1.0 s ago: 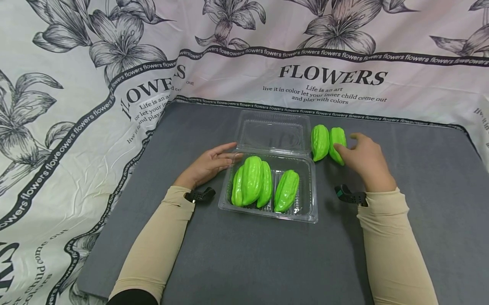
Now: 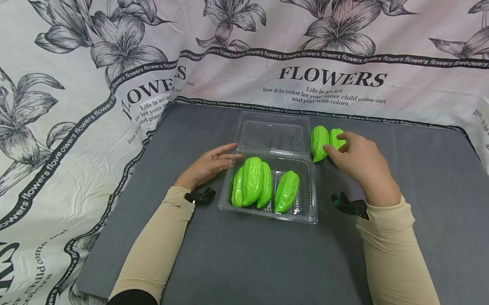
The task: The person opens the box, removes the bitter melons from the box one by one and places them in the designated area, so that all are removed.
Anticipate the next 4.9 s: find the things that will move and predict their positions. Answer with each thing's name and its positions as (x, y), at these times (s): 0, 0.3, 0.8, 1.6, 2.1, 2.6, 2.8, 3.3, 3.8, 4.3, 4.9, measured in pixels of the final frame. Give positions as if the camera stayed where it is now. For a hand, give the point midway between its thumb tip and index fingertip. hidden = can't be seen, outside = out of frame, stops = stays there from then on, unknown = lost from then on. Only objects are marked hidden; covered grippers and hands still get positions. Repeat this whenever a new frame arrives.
green bitter melon: (287, 191) (287, 191) (287, 191) (287, 191) (287, 191) (285, 191) (285, 191) (285, 190) (286, 189) (287, 184) (294, 171)
right hand: (333, 141) (328, 144) (318, 151) (297, 166) (292, 176) (287, 180) (286, 181) (286, 181) (286, 179) (289, 173) (298, 159)

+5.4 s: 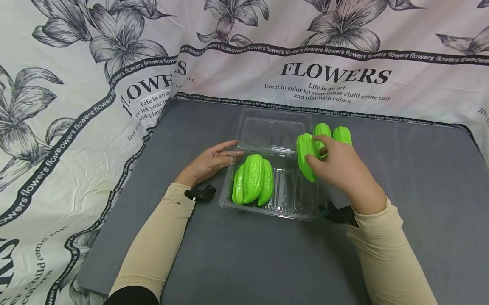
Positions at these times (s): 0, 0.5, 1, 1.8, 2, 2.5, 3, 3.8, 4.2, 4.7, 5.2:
green bitter melon: (308, 157) (324, 147) (339, 143) (354, 139) (357, 138) (362, 139) (364, 142) (361, 145) stops
right hand: (312, 146) (329, 136) (343, 130) (362, 126) (366, 126) (370, 127) (373, 132) (369, 137) stops

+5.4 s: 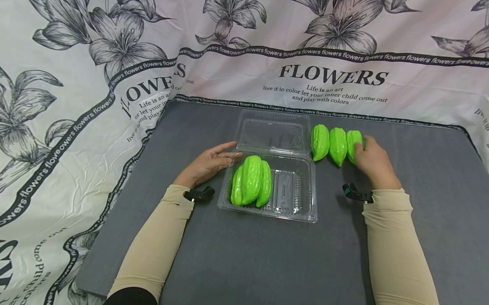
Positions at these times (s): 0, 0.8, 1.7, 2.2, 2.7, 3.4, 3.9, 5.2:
right hand: (366, 137) (365, 135) (351, 130) (332, 134) (307, 143) (279, 163) (265, 175) (257, 181)

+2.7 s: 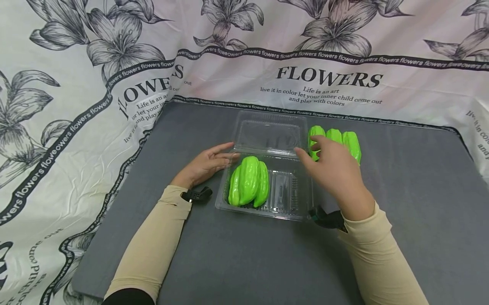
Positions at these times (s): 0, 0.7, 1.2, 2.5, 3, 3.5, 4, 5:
green bitter melon: (248, 180) (248, 180) (248, 180) (251, 178) (256, 176) (263, 175) (272, 170) (312, 170)
right hand: (304, 144) (276, 163) (262, 175) (255, 181) (264, 171) (270, 169) (277, 164) (320, 179)

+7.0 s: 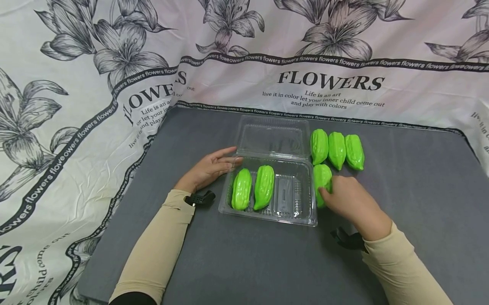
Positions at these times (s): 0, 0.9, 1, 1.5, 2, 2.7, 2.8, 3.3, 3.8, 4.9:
right hand: (328, 191) (331, 192) (332, 192) (323, 181) (299, 174) (272, 178) (271, 183) (267, 192) (271, 180) (272, 181)

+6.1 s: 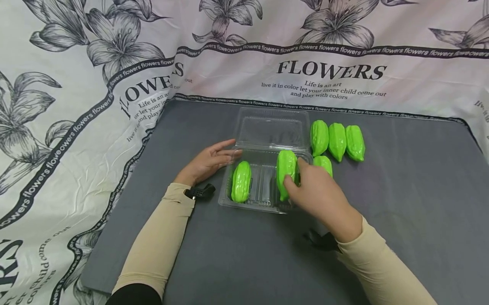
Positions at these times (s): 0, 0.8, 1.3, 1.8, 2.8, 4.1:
green bitter melon: (287, 175) (317, 175) (340, 174) (347, 173) (342, 180) (342, 180)
right hand: (297, 167) (328, 167) (350, 181) (356, 180) (349, 182) (349, 176)

